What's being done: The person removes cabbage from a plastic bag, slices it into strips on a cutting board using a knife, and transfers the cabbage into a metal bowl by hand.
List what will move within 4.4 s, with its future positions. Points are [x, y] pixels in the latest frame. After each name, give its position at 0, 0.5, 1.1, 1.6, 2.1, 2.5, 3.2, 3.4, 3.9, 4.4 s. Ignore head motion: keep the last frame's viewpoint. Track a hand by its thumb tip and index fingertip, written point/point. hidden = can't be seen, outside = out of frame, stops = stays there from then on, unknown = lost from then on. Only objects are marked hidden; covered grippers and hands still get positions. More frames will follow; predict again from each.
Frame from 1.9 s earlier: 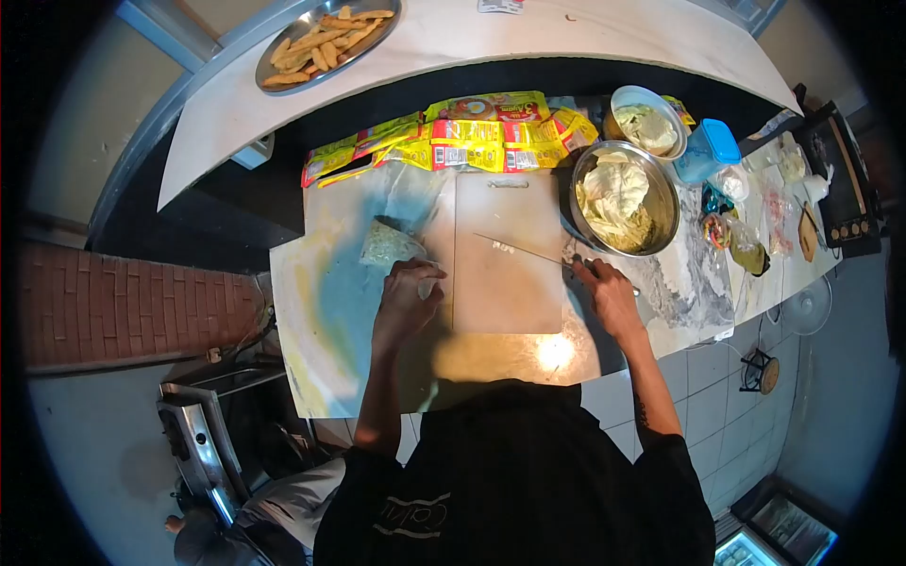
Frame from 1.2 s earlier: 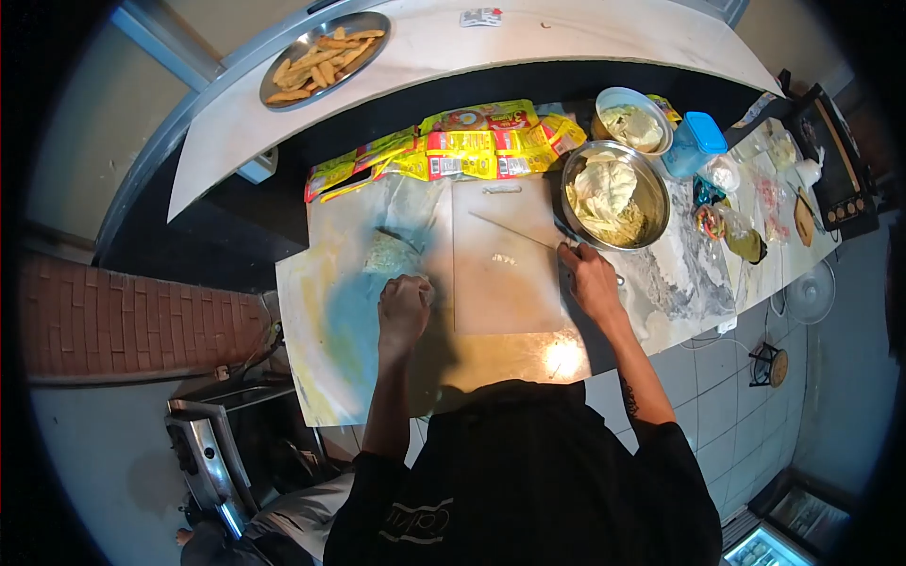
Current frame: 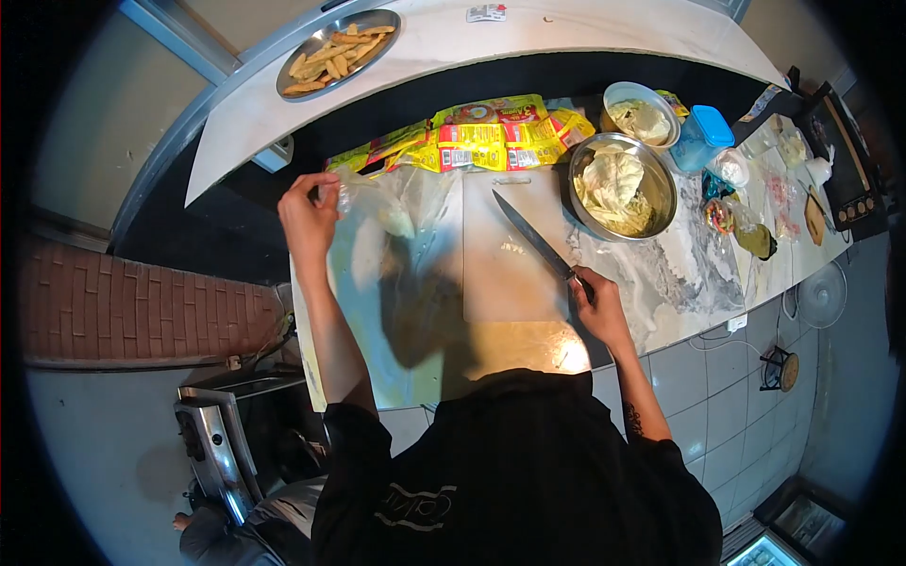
kitchen knife: [553, 256] [562, 272] [560, 292] [548, 286] [526, 294] [529, 297] [541, 301] [545, 298] [542, 291] [513, 264]
clear plastic bag of chopped cabbage: [379, 207] [375, 226] [411, 249] [415, 244] [416, 247] [415, 246] [412, 248] [411, 248] [403, 246] [396, 247]
left hand: [333, 185]/[332, 178] [375, 214]/[382, 191] [478, 254]/[471, 248] [491, 249]/[489, 236] [497, 246]/[493, 236] [489, 244]/[487, 236] [485, 244]/[486, 236] [484, 244]/[486, 236] [477, 246]/[481, 235] [467, 262]/[469, 242]
right hand: [577, 286]/[575, 273] [581, 300]/[580, 290] [571, 323]/[576, 318] [558, 314]/[563, 286] [534, 321]/[536, 296] [537, 323]/[538, 299] [559, 320]/[552, 299] [558, 311]/[552, 289] [561, 303]/[546, 283] [529, 266]/[492, 253]

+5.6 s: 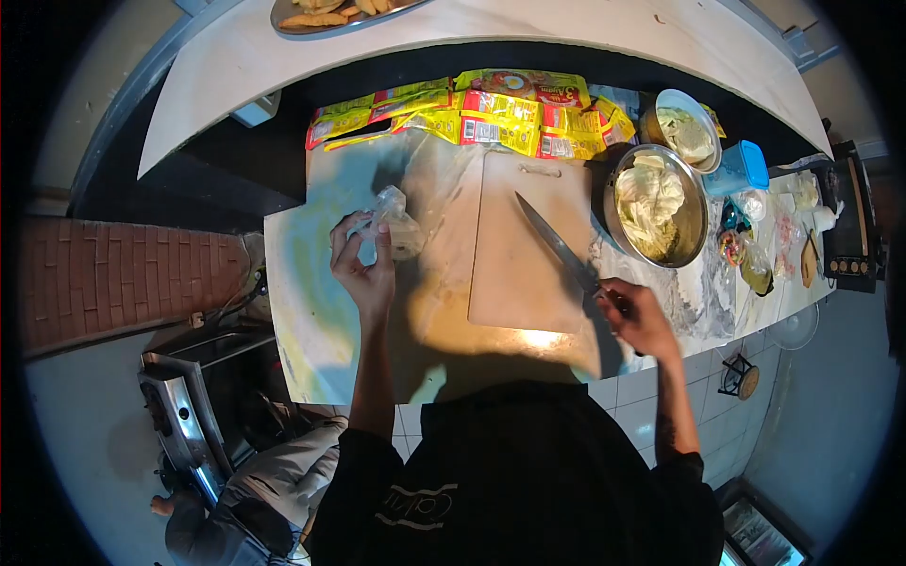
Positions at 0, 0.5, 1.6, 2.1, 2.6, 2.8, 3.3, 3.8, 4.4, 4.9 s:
kitchen knife: [575, 265] [552, 232] hidden [554, 231] stops
clear plastic bag of chopped cabbage: [392, 226] [372, 225] [455, 231] [491, 268] [538, 297] [558, 298] [585, 315] [496, 253] [406, 240] [369, 199]
left hand: [382, 226]/[383, 220] [367, 218]/[367, 213] [404, 231]/[434, 213] [493, 203]/[498, 250] [543, 232]/[549, 266] [588, 244]/[587, 275] [604, 274]/[619, 294] [487, 265]/[500, 249] [365, 219]/[388, 212] [351, 203]/[354, 200]
right hand: [604, 304]/[598, 287] [570, 271]/[576, 245] [403, 190]/[410, 223] [475, 68]/[503, 117] [644, 181]/[637, 187] [701, 253]/[733, 211] [604, 269]/[590, 256] [503, 290]/[514, 309] [431, 314]/[428, 325] [590, 321]/[607, 304]

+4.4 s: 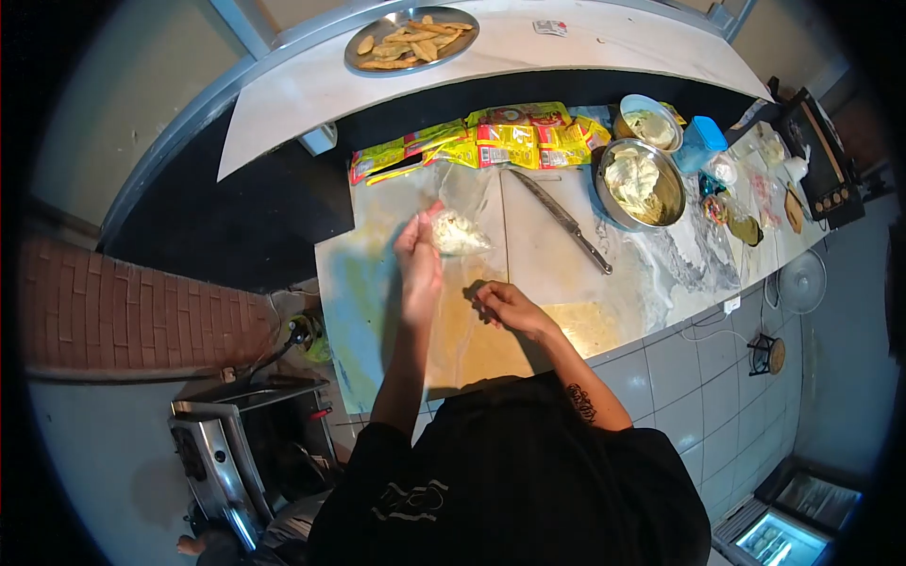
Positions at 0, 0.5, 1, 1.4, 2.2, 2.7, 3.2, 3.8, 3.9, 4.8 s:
kitchen knife: [563, 219] [563, 219] [563, 219] [583, 229] [588, 233] [537, 219] [574, 242] [587, 252] stops
clear plastic bag of chopped cabbage: [453, 235] [414, 215] [410, 230] stops
white cutting board: [553, 238] [553, 238] [553, 238] [550, 242] [529, 259] [523, 255] [545, 281] [560, 275] stops
left hand: [423, 214]/[439, 208] [402, 214]/[403, 213] [524, 267]/[521, 254] [584, 264]/[569, 231] [552, 300]/[540, 256] [535, 252]/[502, 227] [566, 265]/[543, 227] [600, 212]/[595, 195] [640, 199]/[639, 184] [642, 171]/[643, 163]
right hand: [481, 291]/[479, 304] [610, 281]/[619, 263] [591, 263]/[599, 258] [608, 272]/[615, 267] [615, 273]/[621, 267] [574, 247]/[571, 234] [600, 285]/[595, 261] [624, 280]/[625, 258] [636, 274]/[637, 254] [692, 246]/[688, 240]

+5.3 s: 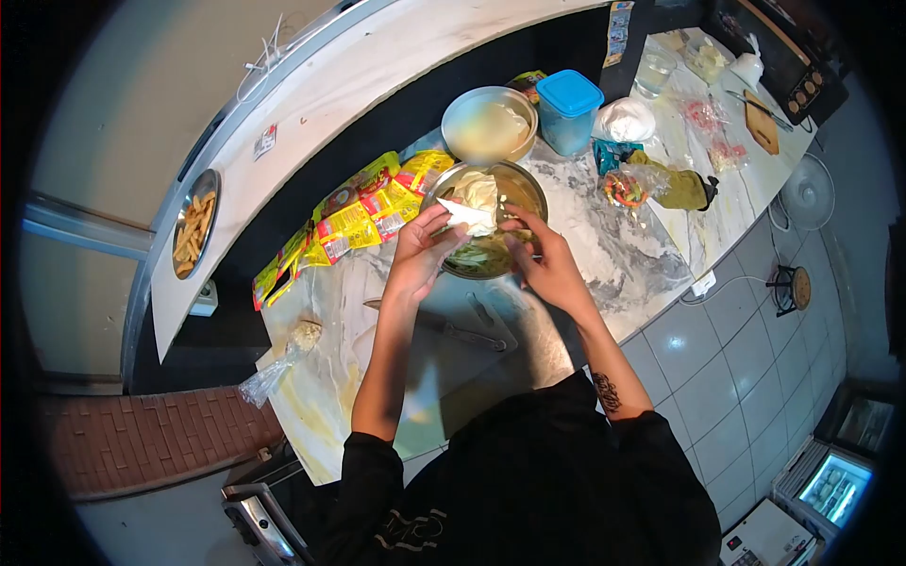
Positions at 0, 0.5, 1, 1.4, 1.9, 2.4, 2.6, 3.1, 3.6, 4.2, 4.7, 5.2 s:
kitchen knife: [437, 324] [437, 324] [437, 324] [437, 324] [432, 324] [445, 365] [436, 378] [437, 371] [424, 373] stops
pale cabbage leaf piece: [470, 216] [490, 225] [515, 230] [437, 275] [415, 335] [416, 338] stops
left hand: [463, 230]/[459, 202] [484, 231]/[476, 205] [511, 236]/[498, 205] [433, 278]/[416, 258] [413, 342]/[407, 331] [419, 357]/[414, 335] stops
right hand: [510, 243]/[506, 216] [489, 243]/[497, 243] [532, 249]/[531, 250] [490, 300]/[492, 290] [455, 349]/[454, 332] [450, 395]/[465, 390] [435, 410]/[446, 406] [432, 404]/[441, 404] [426, 405]/[436, 405] [430, 408]/[435, 405] [423, 406]/[428, 406] [427, 401]/[433, 405]

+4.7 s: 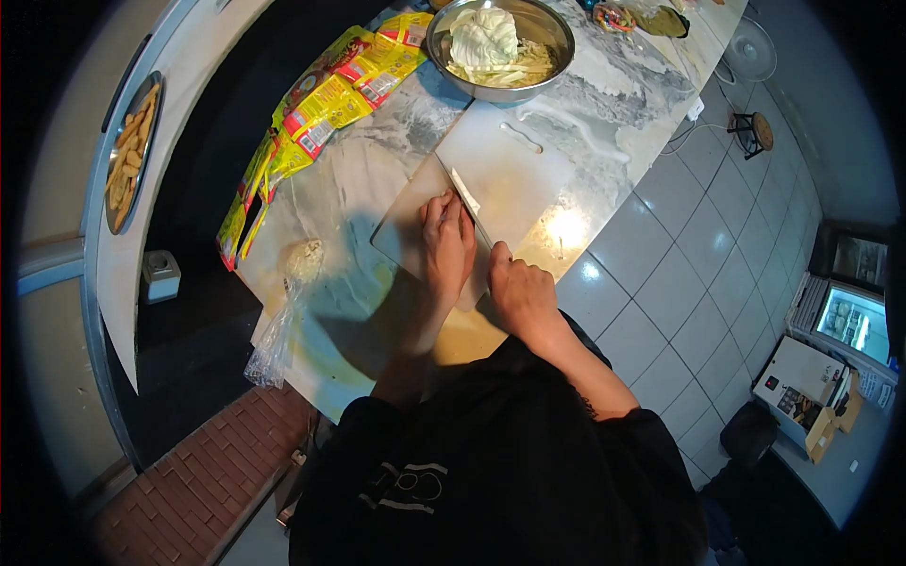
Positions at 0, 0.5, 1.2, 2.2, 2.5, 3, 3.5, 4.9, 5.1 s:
kitchen knife: [481, 231] [483, 231] [486, 236] [484, 245] [489, 253] [489, 255] [489, 254] [481, 244] [479, 247]
left hand: [464, 214]/[459, 192] [464, 208]/[459, 193] [460, 211]/[458, 194] [450, 207]/[450, 190] [450, 209]/[449, 190] [450, 207]/[448, 189] [450, 207]/[441, 191] [454, 214]/[446, 196] [453, 217]/[446, 197]
right hand: [498, 269]/[507, 266] [500, 264]/[509, 264] [507, 267]/[510, 265] [504, 276]/[509, 276] [509, 283]/[513, 284] [509, 285]/[513, 288] [501, 287]/[515, 283] [500, 287]/[503, 272] [495, 291]/[500, 278]

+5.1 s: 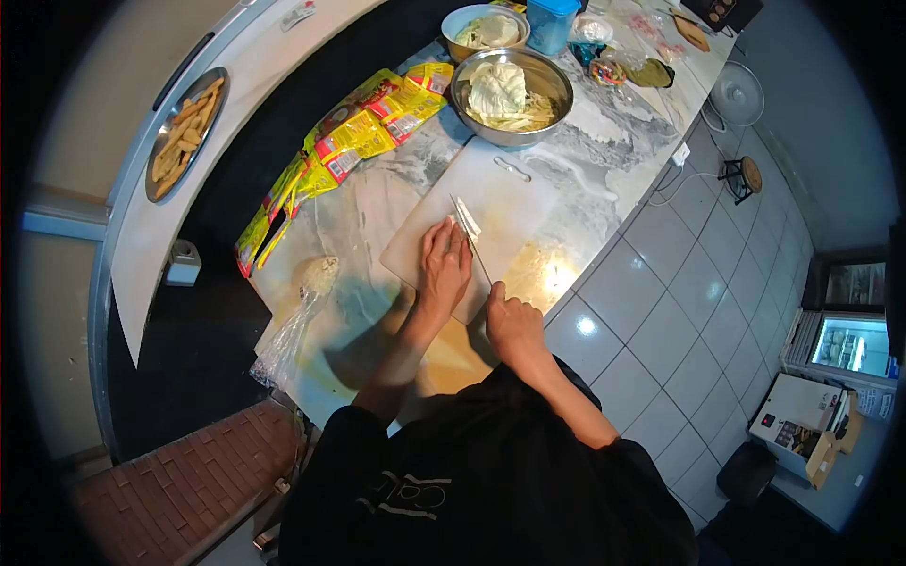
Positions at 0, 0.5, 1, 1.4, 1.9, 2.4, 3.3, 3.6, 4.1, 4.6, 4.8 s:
right hand: [497, 309]/[501, 298] [497, 311]/[502, 307] [500, 305]/[503, 300] [503, 297]/[507, 297] [505, 298]/[509, 298] [497, 284]/[500, 282] [504, 291]/[515, 284] [500, 288]/[512, 283] [490, 295]/[499, 287] stops

